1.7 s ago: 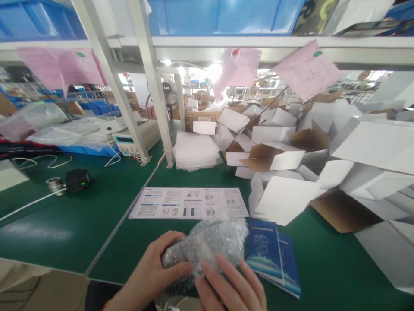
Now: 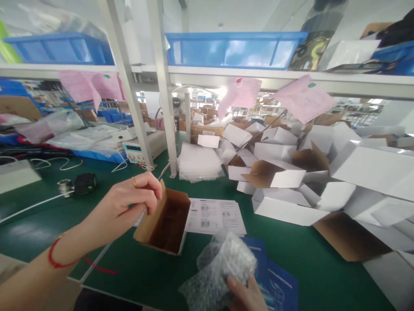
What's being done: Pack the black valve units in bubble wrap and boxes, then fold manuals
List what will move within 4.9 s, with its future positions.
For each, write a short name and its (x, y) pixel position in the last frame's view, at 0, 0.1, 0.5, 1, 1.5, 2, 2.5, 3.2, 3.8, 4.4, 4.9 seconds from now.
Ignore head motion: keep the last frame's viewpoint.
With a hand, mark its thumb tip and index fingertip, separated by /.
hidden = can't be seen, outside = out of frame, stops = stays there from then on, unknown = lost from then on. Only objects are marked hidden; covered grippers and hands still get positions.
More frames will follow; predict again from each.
bubble-wrapped black valve unit: (221, 270) (224, 269) (202, 276) (157, 289) (151, 266) (157, 266) (155, 261) (160, 257) hidden hidden hidden
small white cardboard box: (165, 220) (145, 248) (141, 262) (147, 264) (149, 260) (151, 256) (158, 249) (166, 252) (161, 268) (162, 274) (163, 274)
left hand: (151, 195)/(150, 219) (140, 211)/(135, 237) (121, 302)/(99, 256) (144, 294)/(142, 236) (131, 294)/(149, 227) (127, 284)/(138, 226) (135, 276)/(158, 271) (156, 302)/(167, 294) (152, 286)/(158, 276) (152, 303)/(165, 266) (152, 298)/(163, 285)

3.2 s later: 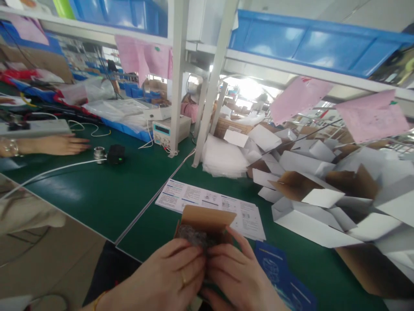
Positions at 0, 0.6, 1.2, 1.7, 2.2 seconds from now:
small white cardboard box: (204, 238) (204, 252) (200, 256) (201, 256) (203, 262)
left hand: (196, 280)/(205, 276) (191, 265)/(199, 258) (190, 280)/(206, 251) (188, 275)/(205, 268) (167, 257)/(180, 224)
right hand: (212, 277)/(206, 276) (203, 266)/(199, 243) (205, 276)/(195, 253) (200, 292)/(196, 252) (215, 265)/(214, 235)

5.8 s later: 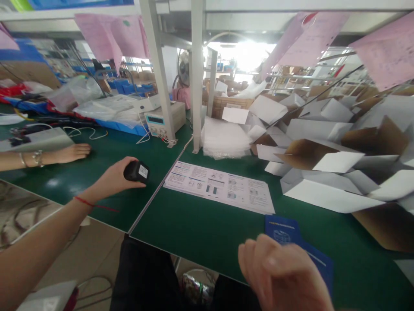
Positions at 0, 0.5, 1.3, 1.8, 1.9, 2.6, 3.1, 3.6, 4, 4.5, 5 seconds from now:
black valve unit with white cable: (136, 172) (224, 229) (224, 219) (223, 221) (222, 221) (226, 227) (227, 229) stops
left hand: (147, 182)/(138, 163) (231, 250)/(224, 211) (226, 239)/(218, 203) (224, 227)/(217, 208) (223, 225)/(217, 209) (218, 227)/(216, 208) (220, 224)/(228, 225) (220, 220)/(225, 229) (220, 224)/(227, 225) (222, 222)/(226, 229) (220, 219)/(224, 230)
right hand: (326, 298)/(245, 258) (236, 238)/(235, 209) (229, 235)/(232, 211) (229, 229)/(229, 215) (228, 231)/(229, 216) (224, 232)/(230, 212) stops

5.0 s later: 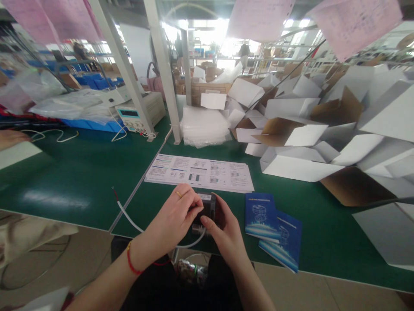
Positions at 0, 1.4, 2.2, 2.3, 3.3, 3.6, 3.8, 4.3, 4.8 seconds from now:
black valve unit with white cable: (204, 213) (205, 213) (204, 214) (204, 213) (232, 222) (213, 219) (202, 217) (192, 220) (191, 232)
left hand: (196, 203)/(199, 213) (200, 206)/(201, 214) (198, 196)/(202, 202) (197, 196)/(202, 202) (183, 203)/(187, 211) (182, 203)/(187, 209) (182, 209)/(189, 200) (188, 223)/(188, 201) (180, 218)/(185, 208)
right hand: (202, 216)/(211, 195) (202, 217)/(211, 196) (203, 216)/(210, 196) (203, 216)/(210, 196) (238, 211)/(214, 204) unknown

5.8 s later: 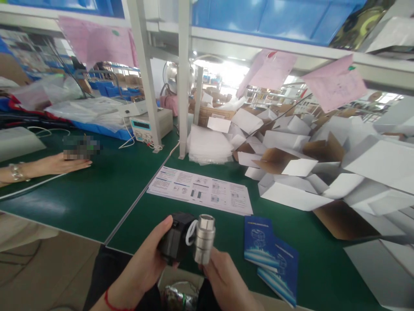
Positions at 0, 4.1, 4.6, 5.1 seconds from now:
black valve unit with white cable: (186, 238) hidden (202, 224) (205, 226)
bubble wrap bag: hidden hidden (218, 241) (223, 234)

